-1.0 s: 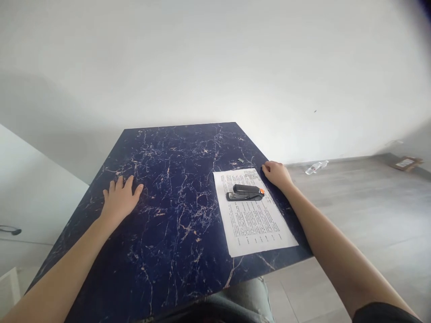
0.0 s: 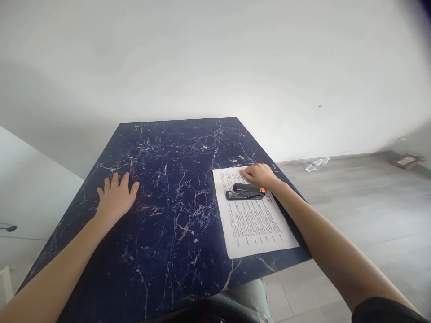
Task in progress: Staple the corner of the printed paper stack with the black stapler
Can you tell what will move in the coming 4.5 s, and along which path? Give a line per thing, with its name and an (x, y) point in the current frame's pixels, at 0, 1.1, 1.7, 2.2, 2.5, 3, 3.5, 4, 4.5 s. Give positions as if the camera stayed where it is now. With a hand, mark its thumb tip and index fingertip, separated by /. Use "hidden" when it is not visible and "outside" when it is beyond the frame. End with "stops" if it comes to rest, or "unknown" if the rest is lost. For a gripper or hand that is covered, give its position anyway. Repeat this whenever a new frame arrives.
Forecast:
black stapler with orange button: (245, 192) (245, 192) (240, 192) (178, 200) (181, 200) (181, 200) (181, 200) (181, 200) (174, 200)
printed paper stack: (252, 211) (252, 211) (249, 210) (185, 222) (186, 219) (186, 219) (186, 219) (186, 219) (181, 218)
small strip of staples: (241, 157) (241, 157) (231, 157) (221, 158) (215, 158) (223, 162) (194, 170) (150, 164) (144, 171)
right hand: (241, 171)/(254, 178) (262, 162)/(268, 173) (244, 202)/(226, 189) (181, 211)/(169, 202) (217, 163)/(215, 161) (225, 164)/(222, 162) (194, 172)/(190, 170) (149, 166)/(146, 165) (171, 211)/(155, 196)

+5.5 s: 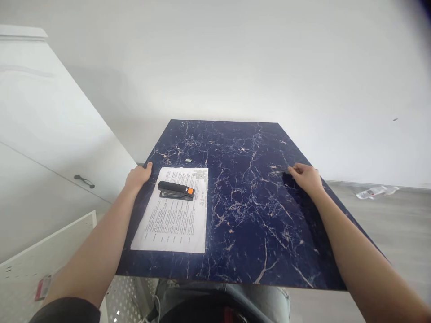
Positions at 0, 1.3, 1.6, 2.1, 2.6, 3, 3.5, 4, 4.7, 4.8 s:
black stapler with orange button: (176, 190) (225, 196) (238, 191) (269, 183) (261, 184) stops
printed paper stack: (175, 209) (229, 215) (229, 218) (221, 217) (221, 219) (222, 217) (226, 215) (226, 211) stops
left hand: (153, 163)/(144, 171) (184, 161)/(186, 158) (214, 178)/(215, 173) (211, 172)/(209, 163) (210, 170)/(213, 171) (212, 171)/(214, 171) (216, 177)/(217, 171) stops
right hand: (288, 170)/(294, 176) (229, 199)/(227, 194) (244, 190)/(241, 187) (267, 181)/(268, 179) (258, 169)/(266, 179) (259, 166)/(272, 178) (259, 167)/(269, 178) (259, 167)/(262, 181) (256, 170)/(264, 182) (256, 170)/(263, 182)

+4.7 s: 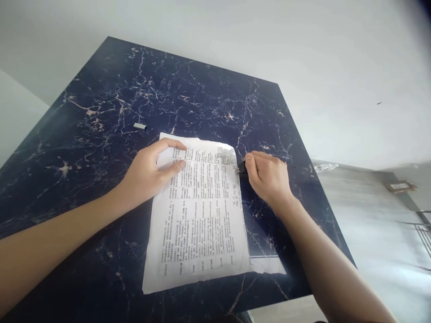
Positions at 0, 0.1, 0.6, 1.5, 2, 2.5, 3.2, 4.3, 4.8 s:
black stapler with orange button: (244, 168) (243, 168) (248, 166) (256, 163) (265, 146) (206, 181) (207, 181) (200, 177) (210, 172)
printed paper stack: (198, 210) (198, 209) (198, 207) (203, 214) (214, 213) (203, 205) stops
left hand: (183, 163)/(185, 151) (183, 163)/(185, 151) (184, 163)/(185, 152) (184, 162)/(186, 150) (199, 197)/(201, 176) (195, 199)/(190, 152) (157, 146)/(179, 150) (174, 158)/(183, 151) (162, 180)/(177, 168)
right hand: (249, 155)/(256, 174) (249, 155)/(255, 174) (238, 160)/(241, 171) (264, 150)/(265, 163) (262, 158)/(265, 154) (212, 192)/(210, 174) (233, 183)/(223, 173) (222, 192)/(200, 195) (211, 184)/(213, 176)

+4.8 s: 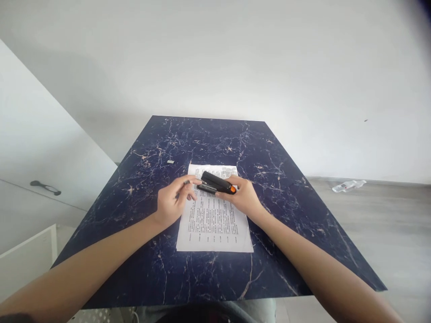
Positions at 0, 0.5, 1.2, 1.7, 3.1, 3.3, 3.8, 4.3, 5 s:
small strip of staples: (170, 161) (170, 161) (172, 162) (185, 169) (265, 166) stops
left hand: (189, 185)/(196, 178) (207, 212)/(195, 220) (171, 168)/(175, 164) (184, 171)/(186, 169) (194, 186)/(198, 183) (194, 187)/(197, 183) (183, 186)/(190, 177) (196, 183)/(201, 179) (165, 162)/(157, 155)
right hand: (218, 193)/(219, 187) (215, 217)/(206, 212) (266, 165)/(269, 164) (251, 168)/(249, 169) (246, 175)/(242, 175) (245, 175)/(242, 175) (232, 185)/(228, 176) (222, 198)/(217, 179) (221, 199)/(216, 184)

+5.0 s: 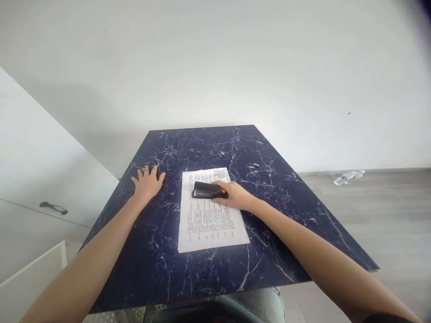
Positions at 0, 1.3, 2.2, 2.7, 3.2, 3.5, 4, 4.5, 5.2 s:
black stapler with orange button: (209, 191) (263, 196) (261, 197) (191, 200) (156, 209) (156, 209) (156, 209) (156, 209) (188, 211)
printed paper stack: (211, 210) (266, 214) (268, 214) (193, 221) (151, 231) (151, 231) (151, 231) (151, 231) (190, 235)
small strip of staples: (256, 165) (256, 165) (256, 165) (256, 165) (256, 165) (252, 165) (175, 166) (142, 176) (153, 173)
left hand: (163, 172)/(155, 166) (162, 172)/(155, 167) (163, 172)/(156, 167) (134, 173)/(129, 180) (134, 172)/(129, 178) (133, 172)/(128, 178) (133, 172)/(129, 178) (133, 172)/(128, 179) (135, 167)/(130, 165)
right hand: (216, 200)/(211, 186) (279, 174)/(277, 167) (269, 207)/(251, 183) (187, 210)/(184, 198) (202, 172)/(199, 170) (254, 166)/(252, 164) (176, 168)/(174, 166) (143, 178)/(149, 182) (190, 218)/(187, 210)

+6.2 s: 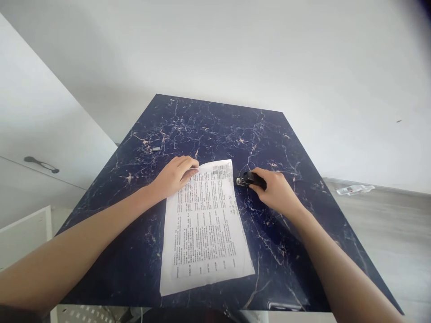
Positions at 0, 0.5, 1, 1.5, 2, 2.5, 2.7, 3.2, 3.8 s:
black stapler with orange button: (251, 180) (250, 180) (244, 183) (241, 183) (236, 186) (242, 183) (254, 177) (269, 172) (214, 185)
printed paper stack: (204, 225) (200, 227) (195, 223) (191, 222) (190, 220) (197, 230) (200, 231) (216, 232) (216, 232)
left hand: (197, 171)/(198, 171) (198, 171)/(200, 170) (198, 170)/(201, 171) (198, 171)/(201, 172) (198, 171)/(200, 172) (198, 171)/(201, 170) (198, 172)/(203, 171) (200, 196)/(211, 186) (164, 148)/(170, 142)
right hand: (253, 184)/(248, 179) (249, 184)/(241, 174) (237, 185)/(233, 174) (235, 185)/(230, 176) (232, 187)/(227, 179) (242, 187)/(234, 177) (258, 179)/(252, 171) (272, 175)/(273, 171) (218, 189)/(214, 178)

